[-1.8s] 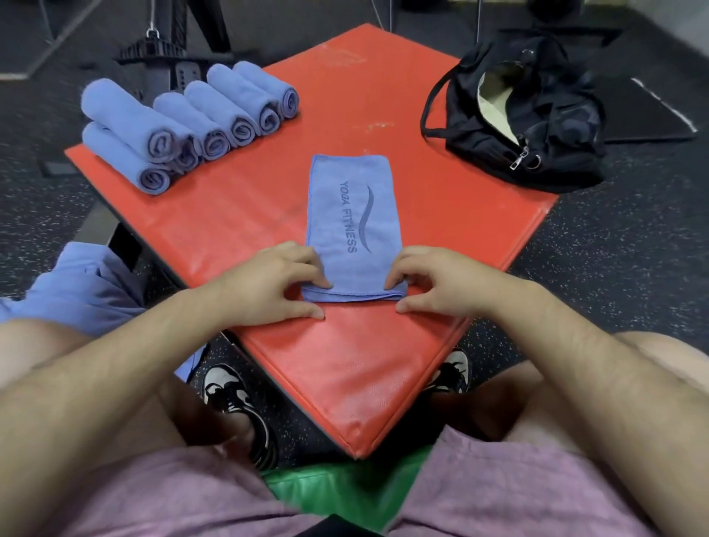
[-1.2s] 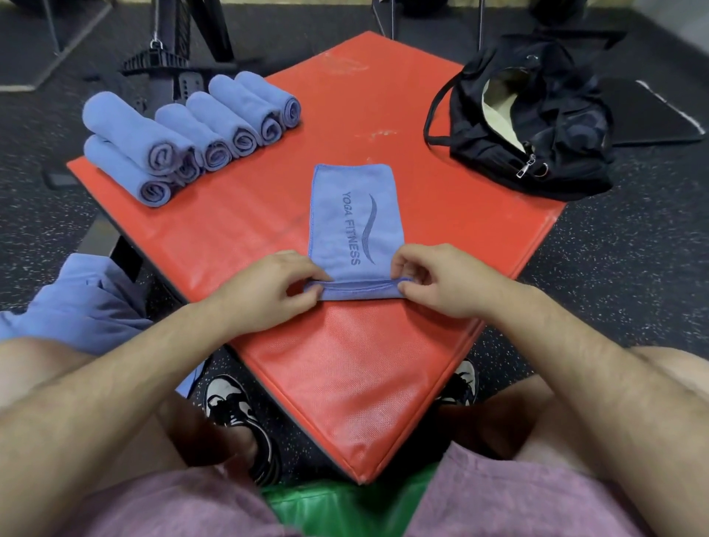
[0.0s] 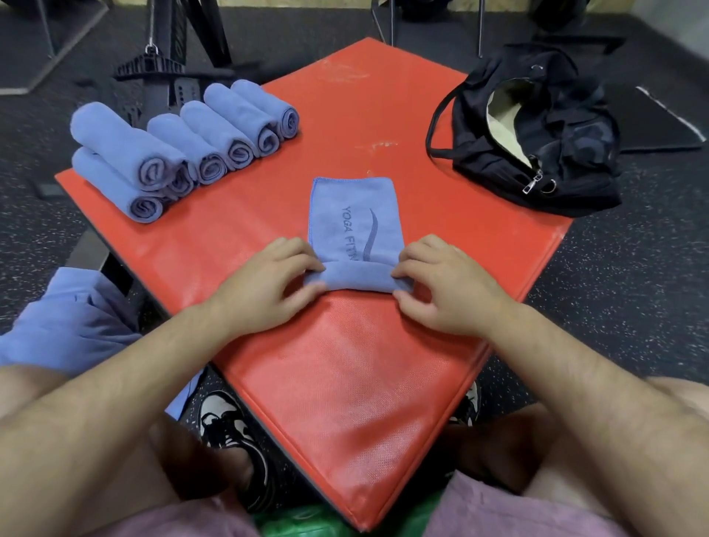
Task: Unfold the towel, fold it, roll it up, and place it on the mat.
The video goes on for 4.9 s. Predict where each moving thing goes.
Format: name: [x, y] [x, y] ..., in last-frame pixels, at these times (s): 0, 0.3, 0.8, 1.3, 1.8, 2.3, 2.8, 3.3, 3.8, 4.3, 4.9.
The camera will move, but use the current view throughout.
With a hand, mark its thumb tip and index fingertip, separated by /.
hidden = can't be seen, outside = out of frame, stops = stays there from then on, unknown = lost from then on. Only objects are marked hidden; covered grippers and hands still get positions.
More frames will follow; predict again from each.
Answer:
blue Yoga Fitness towel: [356, 239] [354, 239] [353, 238] [356, 253] [358, 273] [362, 257] [363, 229] [313, 147] [190, 90] [153, 119] [155, 120]
left hand: [322, 285]/[320, 271] [314, 283]/[319, 272] [323, 273]/[318, 253] [318, 247]/[318, 240] [325, 278]/[323, 262] [330, 247]/[339, 240] [345, 253]/[354, 202] [313, 173]/[306, 135] [191, 125]/[168, 87] [153, 151]/[130, 138] [140, 135]/[125, 124]
right hand: [401, 291]/[401, 281] [403, 286]/[396, 271] [396, 277]/[395, 258] [403, 259]/[392, 249] [397, 290]/[394, 274] [390, 264]/[388, 245] [385, 243]/[397, 207] [312, 158]/[327, 153] [184, 109]/[193, 70] [147, 119]/[153, 112] [155, 107]/[171, 108]

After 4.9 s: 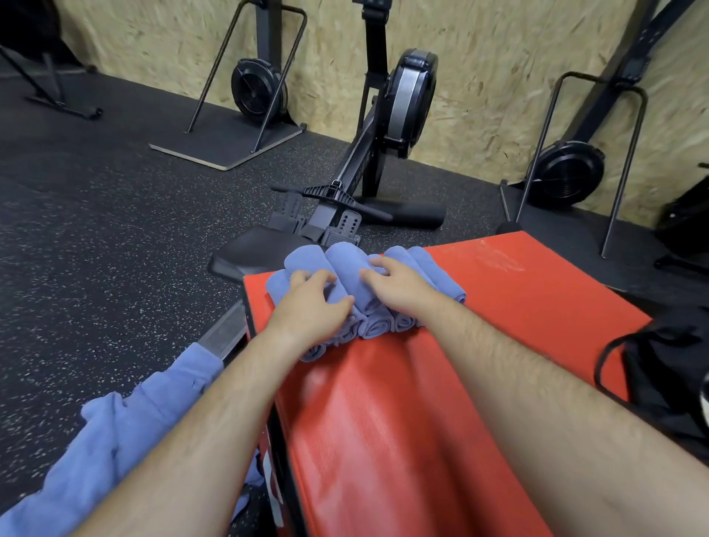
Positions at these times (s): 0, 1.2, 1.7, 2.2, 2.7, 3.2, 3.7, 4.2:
blue Yoga Fitness towel: hidden [100, 476] [80, 497] [88, 474] [420, 388] outside [545, 525] outside
left hand: [348, 297]/[335, 277] [79, 493]/[78, 468] [62, 480]/[60, 481] [83, 395]/[63, 406] [520, 264]/[484, 248] [585, 459]/[561, 424] [558, 505]/[536, 482] [552, 479]/[555, 493]
right hand: [366, 273]/[370, 270] [141, 465]/[150, 444] [81, 453]/[106, 464] [94, 340]/[107, 372] [554, 196]/[571, 158] outside/[691, 488] outside [696, 534]/[688, 532]

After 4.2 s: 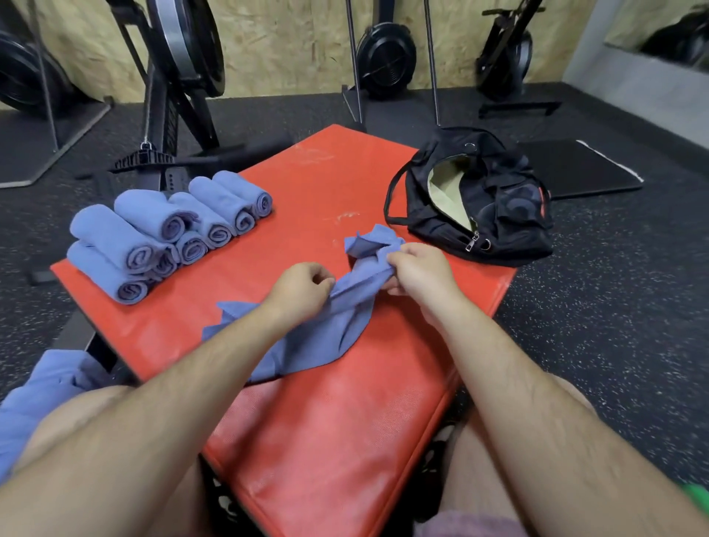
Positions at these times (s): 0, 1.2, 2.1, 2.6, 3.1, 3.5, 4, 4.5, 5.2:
blue Yoga Fitness towel: [327, 316] [296, 226] [232, 164] [288, 174] [302, 267] [309, 300] [312, 303] [318, 327] [318, 327]
left hand: [326, 283]/[330, 290] [198, 136]/[185, 121] outside [139, 67]/[137, 75] [212, 293]/[215, 294] [237, 346]/[229, 354] [274, 366]/[277, 337] [272, 279]/[272, 270] [254, 263]/[246, 263]
right hand: [395, 265]/[389, 266] [423, 169]/[431, 173] outside [399, 61]/[389, 64] [400, 298]/[394, 292] [402, 344]/[396, 348] [369, 349]/[367, 335] [373, 271]/[366, 273] [366, 257]/[372, 253]

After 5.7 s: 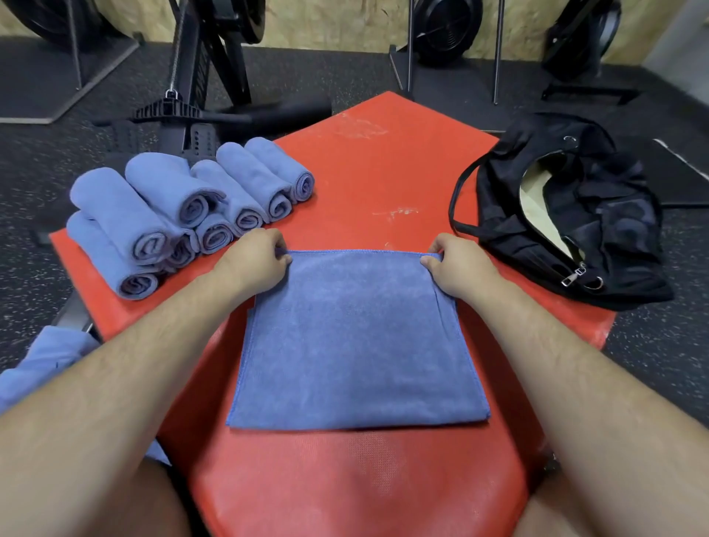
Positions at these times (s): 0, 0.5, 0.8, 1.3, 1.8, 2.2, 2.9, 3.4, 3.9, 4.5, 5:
blue Yoga Fitness towel: [358, 338] [358, 328] [363, 320] [376, 245] [382, 402] [367, 285] [357, 411] [357, 350] [356, 343] [354, 347] [370, 368]
left hand: [287, 253]/[280, 251] [281, 232]/[272, 233] [271, 221]/[258, 226] [150, 56]/[126, 60] outside [184, 146]/[177, 156] [225, 401]/[218, 407] [261, 292]/[255, 299] [268, 293]/[271, 295] [345, 302]/[357, 304] [329, 358]/[325, 350]
right hand: [425, 257]/[435, 257] [436, 245]/[452, 250] [482, 238]/[480, 243] [668, 122]/[662, 114] outside [592, 187]/[576, 195] [506, 426]/[504, 430] [466, 309]/[465, 313] [451, 309]/[439, 308] [374, 349]/[360, 345] [401, 378]/[396, 367]

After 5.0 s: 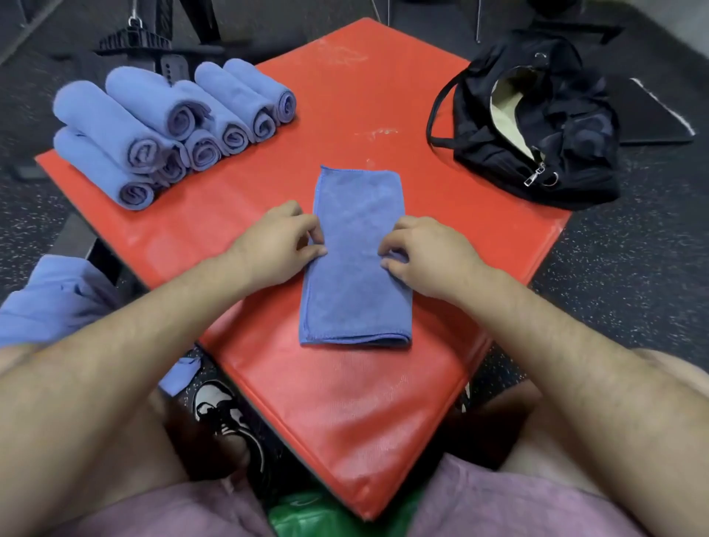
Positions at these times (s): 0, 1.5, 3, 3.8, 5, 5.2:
blue Yoga Fitness towel: [357, 258] [361, 255] [363, 234] [363, 247] [371, 262] [369, 261]
left hand: [321, 253]/[316, 246] [321, 309]/[325, 301] [326, 282]/[324, 267] [327, 276]/[330, 254] [344, 243]/[354, 230] [357, 278]/[356, 232]
right hand: [384, 263]/[380, 257] [402, 322]/[393, 308] [405, 286]/[397, 268] [401, 284]/[394, 261] [402, 256]/[396, 241] [383, 289]/[390, 248]

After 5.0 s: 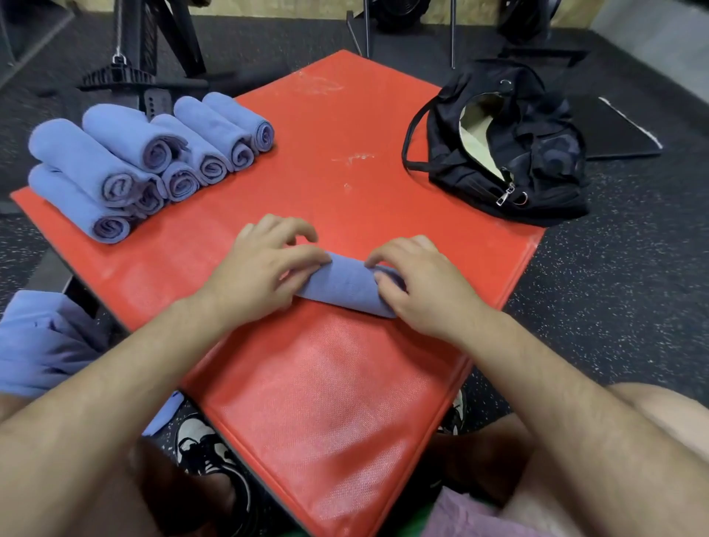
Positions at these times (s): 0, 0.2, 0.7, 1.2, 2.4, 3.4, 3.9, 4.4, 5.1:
blue Yoga Fitness towel: [346, 283] [346, 282] [348, 262] [314, 184] [193, 93] [154, 113] [158, 118] [172, 111] [172, 111]
left hand: [318, 266]/[328, 253] [333, 300]/[332, 255] [327, 288]/[340, 233] [304, 215]/[294, 161] [159, 136]/[146, 112] [140, 152]/[124, 131] [124, 138]/[111, 118] outside outside
right hand: [376, 276]/[370, 261] [359, 310]/[366, 268] [374, 280]/[372, 242] [348, 199]/[377, 174] [185, 92]/[192, 71] [144, 107]/[158, 109] [146, 105]/[165, 105] [11, 172]/[25, 160] [8, 397]/[11, 377]

